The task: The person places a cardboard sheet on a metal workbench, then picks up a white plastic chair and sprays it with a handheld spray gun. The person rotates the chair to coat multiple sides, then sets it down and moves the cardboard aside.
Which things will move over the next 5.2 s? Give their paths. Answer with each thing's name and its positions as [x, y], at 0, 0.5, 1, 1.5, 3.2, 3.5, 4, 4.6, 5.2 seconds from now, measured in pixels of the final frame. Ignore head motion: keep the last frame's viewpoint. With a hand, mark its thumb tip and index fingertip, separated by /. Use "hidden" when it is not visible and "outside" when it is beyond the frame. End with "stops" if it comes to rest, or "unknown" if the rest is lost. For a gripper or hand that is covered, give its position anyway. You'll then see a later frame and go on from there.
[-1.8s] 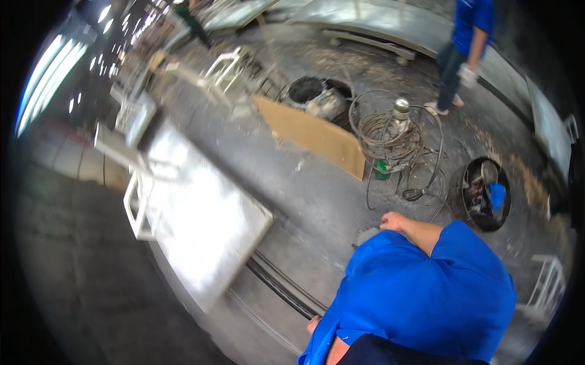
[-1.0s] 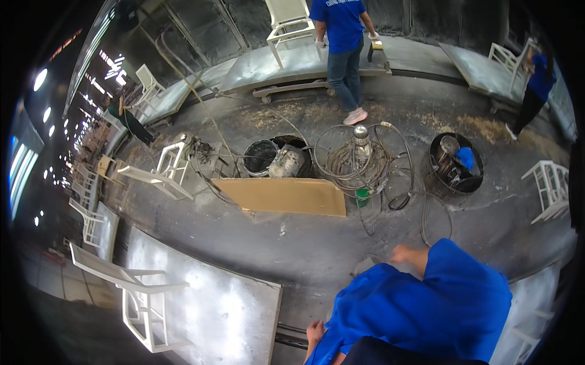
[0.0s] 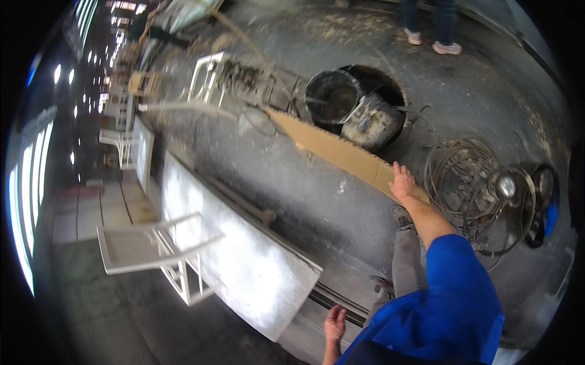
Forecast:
brown cardboard sheet: [336, 151] [340, 160] [314, 203] [249, 309] outside outside stops
left hand: [344, 310]/[341, 305] [369, 318]/[366, 315] [345, 312]/[343, 309] [363, 311]/[370, 304] [463, 323]/[462, 325] [411, 345]/[413, 342] [367, 309]/[366, 306] [466, 236]/[464, 221] [454, 231]/[453, 224]
right hand: [390, 186]/[395, 164] [400, 188]/[401, 180] [397, 244]/[393, 238] [384, 311]/[376, 301] [415, 275]/[414, 265] [440, 291]/[438, 278] [482, 246]/[485, 241] [489, 240]/[497, 223] [511, 257]/[509, 241]

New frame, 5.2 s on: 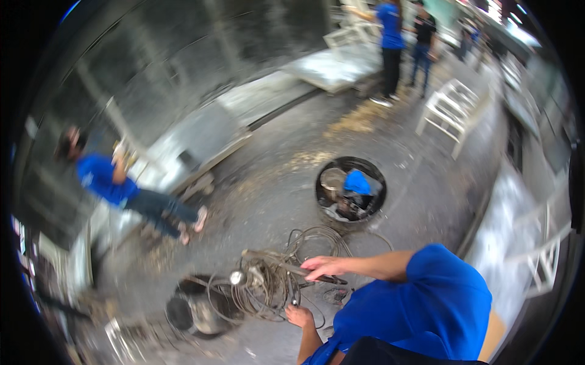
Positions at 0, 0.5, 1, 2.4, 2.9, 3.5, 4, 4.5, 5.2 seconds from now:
brown cardboard sheet: [494, 333] [494, 333] hidden [445, 340] [461, 334] [490, 338] [474, 330] [477, 319] [477, 319]
spray gun with hose: [295, 301] [262, 314] [299, 356] [444, 345] [419, 358] outside [427, 354] [447, 337] [486, 339]
left hand: [298, 307]/[292, 305] [271, 318]/[264, 317] [311, 351]/[298, 351] [423, 301]/[419, 291] [466, 296]/[463, 293] [458, 341]/[464, 354] [430, 327]/[430, 339] [410, 313]/[414, 317] [392, 249]/[388, 247]
right hand: [307, 279]/[300, 274] [265, 281]/[249, 286] [303, 364]/outside [444, 339]/[443, 355] [410, 353]/[426, 362] [394, 362]/outside [418, 348]/[435, 358] [440, 334]/[454, 341] [489, 336]/[487, 346]

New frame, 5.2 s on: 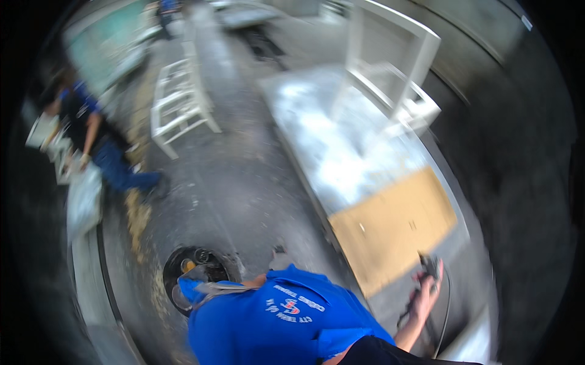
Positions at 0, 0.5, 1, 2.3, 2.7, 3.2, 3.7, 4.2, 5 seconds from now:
spray gun with hose: [430, 269] [396, 169] [425, 168] [396, 97] [389, 78] [399, 97] [412, 92] [395, 91] [472, 78]
white cane-back chair: [388, 87] [388, 87] [388, 77] [360, 103] [360, 99] [359, 99] [350, 99] [344, 101] [345, 101]
left hand: [266, 281]/[261, 281] [262, 200]/[260, 201] [358, 116]/[362, 100] [355, 8]/outside [353, 6]/outside [354, 6]/outside [341, 1]/outside outside [336, 3]/outside
right hand: [430, 273]/[438, 262] [397, 162]/[394, 159] [431, 160]/[436, 154] [389, 95]/[406, 94] [383, 76]/[398, 74] [392, 95]/[409, 93] [405, 89]/[416, 85] [389, 88]/[394, 83] [467, 73]/[478, 73]

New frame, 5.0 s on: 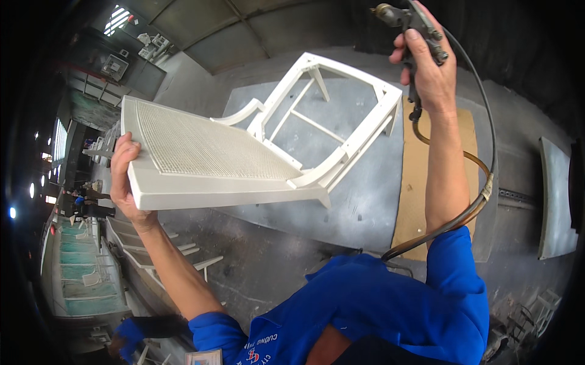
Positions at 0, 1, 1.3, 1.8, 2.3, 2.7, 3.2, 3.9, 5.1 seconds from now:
spray gun with hose: [416, 32] [363, 88] [326, 139] [341, 107] [339, 102] [355, 147] [511, 174] hidden outside
white cane-back chair: [274, 155] [274, 156] [270, 161] [275, 160] [273, 161] [273, 161] [282, 131] [325, 102] [369, 101]
left hand: [146, 191]/[136, 145] [155, 205]/[135, 143] [151, 209]/[131, 144] [139, 210]/[127, 146] [140, 218]/[125, 151] [118, 166]/[120, 136] [195, 92]/[164, 98] [286, 55]/[304, 19] unknown
right hand: [407, 33]/[409, 9] [353, 95]/[354, 71] [319, 148]/[314, 123] [332, 113]/[333, 93] [330, 107]/[330, 85] [352, 157]/[350, 127] [507, 180]/[516, 154] unknown

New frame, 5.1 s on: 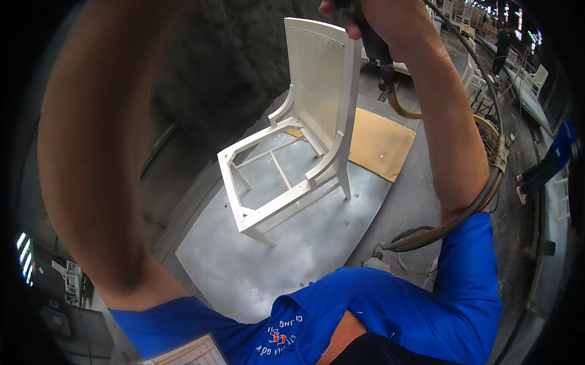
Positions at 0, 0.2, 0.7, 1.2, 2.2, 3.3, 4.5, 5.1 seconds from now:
spray gun with hose: [361, 18] [355, 19] [359, 29] [347, 45] [270, 191] [307, 199] [454, 190] [450, 157]
white cane-back chair: [306, 141] [306, 141] [306, 141] [306, 141] [306, 141] [306, 141] [321, 138] [321, 132]
left hand: outside outside outside outside [303, 326]/[306, 328] [308, 300]/[309, 302] [353, 117]/[326, 105] [361, 158]/[344, 153]
right hand: outside outside outside outside/[311, 1] [267, 199]/[262, 179] [303, 211]/[295, 186] [451, 207]/[449, 180] [434, 152]/[422, 124]

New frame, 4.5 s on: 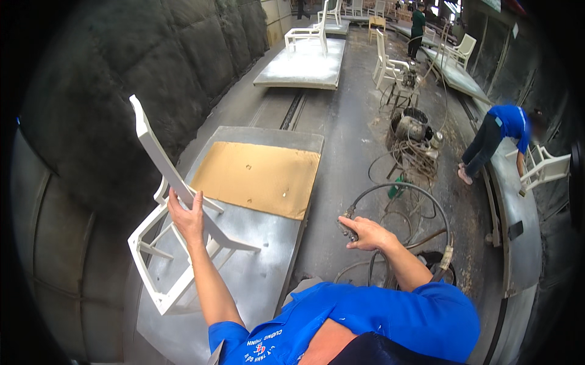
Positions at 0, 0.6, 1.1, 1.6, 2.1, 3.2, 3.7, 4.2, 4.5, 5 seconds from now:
spray gun with hose: [349, 228] [328, 197] hidden hidden hidden hidden hidden hidden [343, 102] [297, 92]
white cane-back chair: [181, 219] [176, 217] [224, 283] [164, 265] [160, 259] [293, 150] [286, 146] [272, 140] [267, 137] [257, 141]
left hand: [197, 193]/[170, 189] [209, 238]/[191, 238] outside [150, 264]/[141, 269] [137, 248]/[129, 248] [171, 144]/[174, 147] [179, 159]/[183, 163] [236, 173]/[228, 186] [256, 169]/[250, 180] [227, 170]/[232, 173]
right hand: [349, 249]/[342, 217] [304, 198]/[288, 166] [304, 205]/[283, 185] [265, 250]/[240, 229] [256, 245]/[241, 232] [373, 120]/[364, 119] [359, 104]/[354, 105] [328, 95]/[328, 99] [303, 95]/[306, 99] [270, 90]/[276, 96]

